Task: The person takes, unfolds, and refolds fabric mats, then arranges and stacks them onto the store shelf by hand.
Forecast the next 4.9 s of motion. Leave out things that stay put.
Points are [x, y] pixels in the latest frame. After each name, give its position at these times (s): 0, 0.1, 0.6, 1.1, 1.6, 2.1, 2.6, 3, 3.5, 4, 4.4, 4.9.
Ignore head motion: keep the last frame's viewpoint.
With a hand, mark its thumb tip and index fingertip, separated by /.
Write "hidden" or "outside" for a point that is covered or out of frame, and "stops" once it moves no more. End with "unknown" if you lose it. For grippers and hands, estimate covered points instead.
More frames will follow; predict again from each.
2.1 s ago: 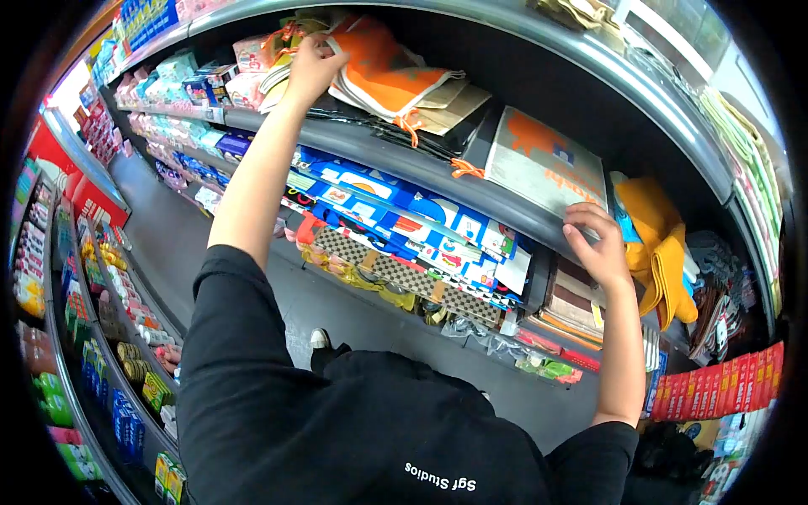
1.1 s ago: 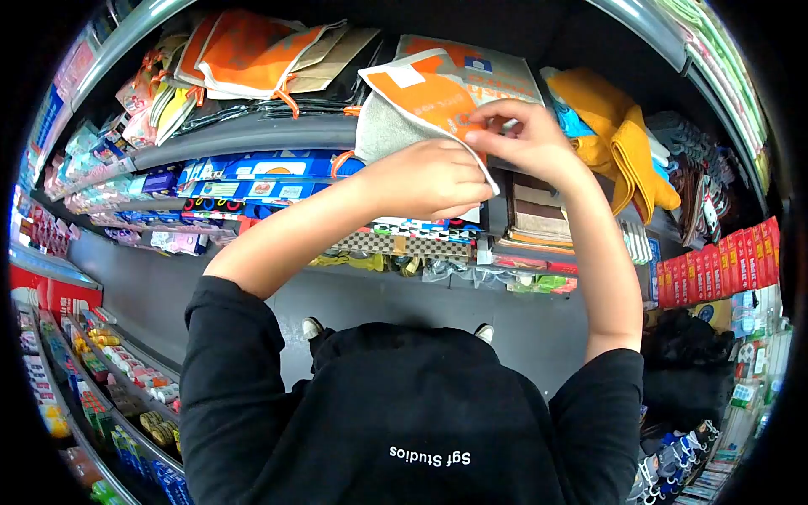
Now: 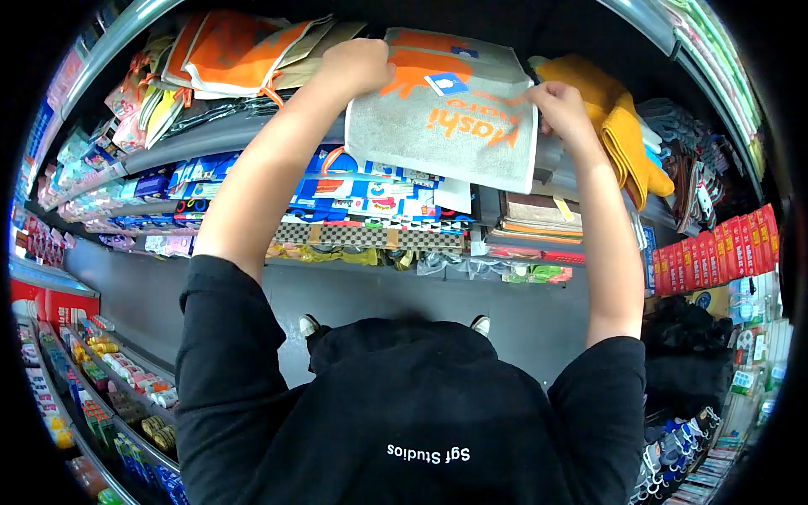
grey and orange Mashimaro towel: [444, 120] [446, 116] [475, 81] [461, 65] [466, 58] [466, 71] [465, 72] [466, 72] [469, 75] [466, 72] [442, 62] [442, 62]
left hand: [386, 65]/[380, 52] [392, 70]/[383, 55] [401, 17]/outside [402, 53]/[404, 35] [398, 52]/[401, 47] [392, 83]/[389, 72] [388, 82]/[379, 78] [393, 80]/[383, 77] [394, 81]/[385, 76] [390, 82]/[385, 80] [390, 87]/[389, 83] [369, 92]/[372, 87]
right hand: [524, 86]/[526, 99] [524, 103]/[534, 115] [561, 61]/[555, 58] [517, 70]/[534, 62] [531, 70]/[526, 68] [525, 100]/[526, 99] [537, 107]/[538, 105] [530, 111]/[535, 106] [535, 105]/[534, 102] [537, 110]/[538, 103] [435, 72]/[454, 43] [478, 79]/[501, 78]

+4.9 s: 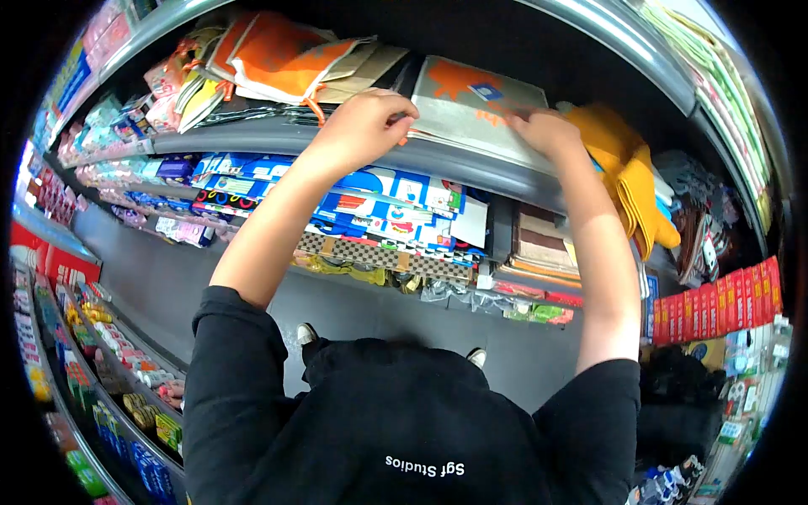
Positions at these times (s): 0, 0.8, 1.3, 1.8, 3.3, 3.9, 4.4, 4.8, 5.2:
grey and orange Mashimaro towel: [284, 57] [286, 58] [429, 126] [445, 129] [506, 125] [492, 111] [503, 115] [506, 116] [477, 97]
left hand: [408, 121]/[411, 116] [257, 41]/[257, 35] [473, 205]/[487, 205] [468, 226]/[473, 218] [445, 5]/[445, 0] [433, 95]/[423, 82] [421, 128]/[417, 116] [420, 130]/[416, 125] [351, 109]/[346, 104]
right hand: [508, 120]/[529, 121] [425, 172]/[432, 163] [491, 142]/[501, 116] [493, 102]/[487, 91] [598, 89]/[584, 84] [551, 120]/[561, 114] [560, 151]/[562, 144] [560, 158]/[561, 157] [550, 164]/[555, 167]

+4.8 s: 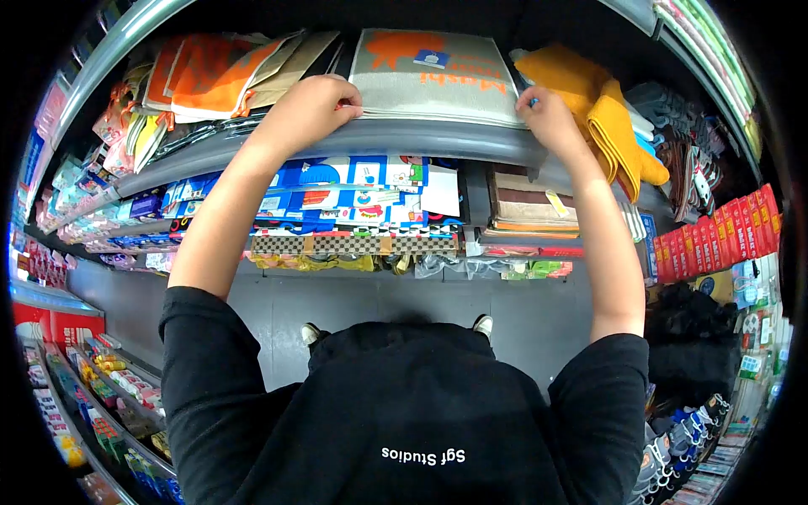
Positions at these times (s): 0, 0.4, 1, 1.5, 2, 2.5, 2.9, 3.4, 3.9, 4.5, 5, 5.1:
grey and orange Mashimaro towel: [436, 73] [380, 59] [380, 59] [380, 59] [380, 59] hidden hidden hidden hidden hidden hidden hidden
grey and orange Mashimaro towel: [221, 73] [221, 73] [215, 72] [278, 36] [371, 83] [424, 88] [444, 101] [446, 100] [448, 104] [434, 78] stops
left hand: [355, 111]/[352, 106] [276, 108]/[272, 104] [185, 97]/[173, 99] [354, 87]/[356, 80] [368, 154]/[398, 122] [312, 145]/[318, 123] [350, 64]/[346, 58] [371, 70]/[359, 46] [372, 67]/[385, 43] [384, 59]/[382, 38] [362, 52]/[374, 39] [365, 58]/[377, 47]
right hand: [519, 108]/[521, 106] [506, 115]/[513, 118] [423, 141]/[429, 143] [414, 107]/[422, 87] [436, 71]/[461, 63] [556, 81]/[545, 70] [532, 75]/[526, 76] [516, 55]/[509, 51] [502, 77]/[496, 65] [490, 54]/[498, 43] [509, 54]/[501, 43] [507, 64]/[497, 54]

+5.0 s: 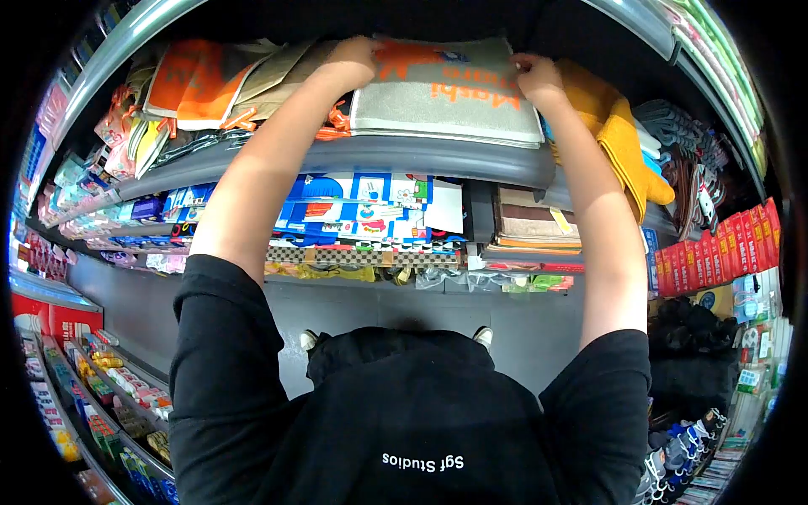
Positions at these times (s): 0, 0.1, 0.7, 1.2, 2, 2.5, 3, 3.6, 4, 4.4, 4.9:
left hand: [369, 63]/[381, 50] [372, 69]/[384, 58] [389, 55]/[396, 48] [368, 62]/[376, 56] [418, 92]/[410, 70] [416, 91]/[404, 73] [414, 93]/[403, 85] [286, 114]/[292, 105] [157, 113]/[145, 105] [161, 102]/[154, 96] [159, 88]/[149, 84]
right hand: [519, 69]/[510, 57] [516, 79]/[506, 68] [512, 68]/[503, 61] [475, 74]/[480, 54] [421, 100]/[433, 70] [422, 102]/[438, 69] [421, 103]/[444, 69] [486, 129]/[490, 125] [434, 134]/[438, 129] [419, 145]/[424, 139] [455, 162]/[456, 156]

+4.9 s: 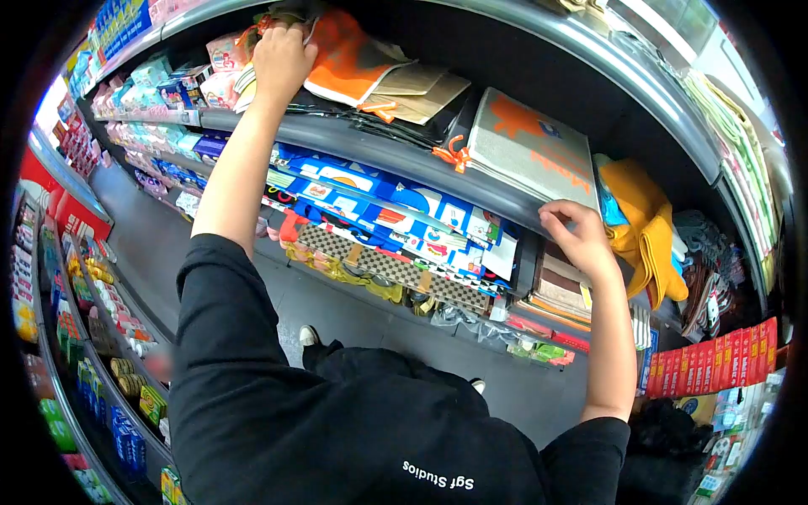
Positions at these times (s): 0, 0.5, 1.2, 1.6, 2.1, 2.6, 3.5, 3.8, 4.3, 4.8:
grey and orange Mashimaro towel: [343, 57] [465, 111] [500, 158] [501, 157] [534, 182] [530, 178] [534, 159] [534, 159] [531, 151] [533, 146]
left hand: [311, 40]/[300, 31] [565, 171]/[559, 154] [457, 129]/[450, 103] [462, 129]/[465, 106] [492, 149]/[504, 129] [496, 117]/[508, 101] [500, 119]/[501, 97] [501, 119]/[508, 103] [496, 108]/[507, 97] [537, 144]/[523, 121]
right hand: [546, 217]/[545, 213] [553, 125]/[533, 134] [560, 135]/[562, 138] [563, 152]/[561, 163] [597, 174]/[592, 164] [593, 168]/[589, 162] [582, 154]/[580, 146] [586, 157]/[583, 146] [586, 153]/[584, 140] [559, 158]/[565, 143]

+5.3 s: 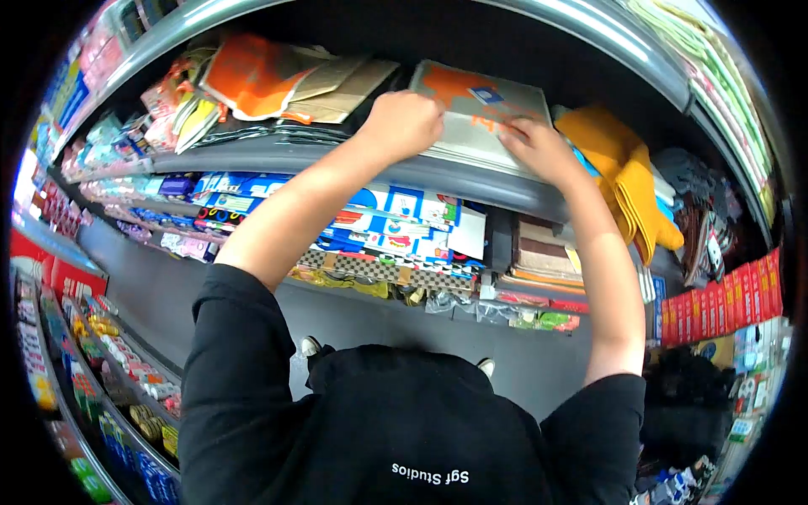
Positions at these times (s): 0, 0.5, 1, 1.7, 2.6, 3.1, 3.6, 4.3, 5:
grey and orange Mashimaro towel: [256, 76] [255, 74] [274, 29] [439, 122] [474, 133] [491, 109] [483, 118] stops
left hand: [436, 118]/[429, 118] [213, 72]/[195, 59] [332, 3]/[340, 12] [405, 102]/[402, 94] [425, 83]/[410, 78] [440, 56]/[447, 38] [436, 96]/[449, 86] [423, 97]/[440, 89] [432, 80]/[435, 70]
right hand: [503, 137]/[510, 125] [483, 168]/[480, 148] [485, 145]/[483, 130] [495, 113]/[502, 100] [543, 120]/[551, 130] [556, 92]/[561, 91] [544, 124]/[551, 117] [545, 128]/[543, 120] [534, 115]/[540, 114]

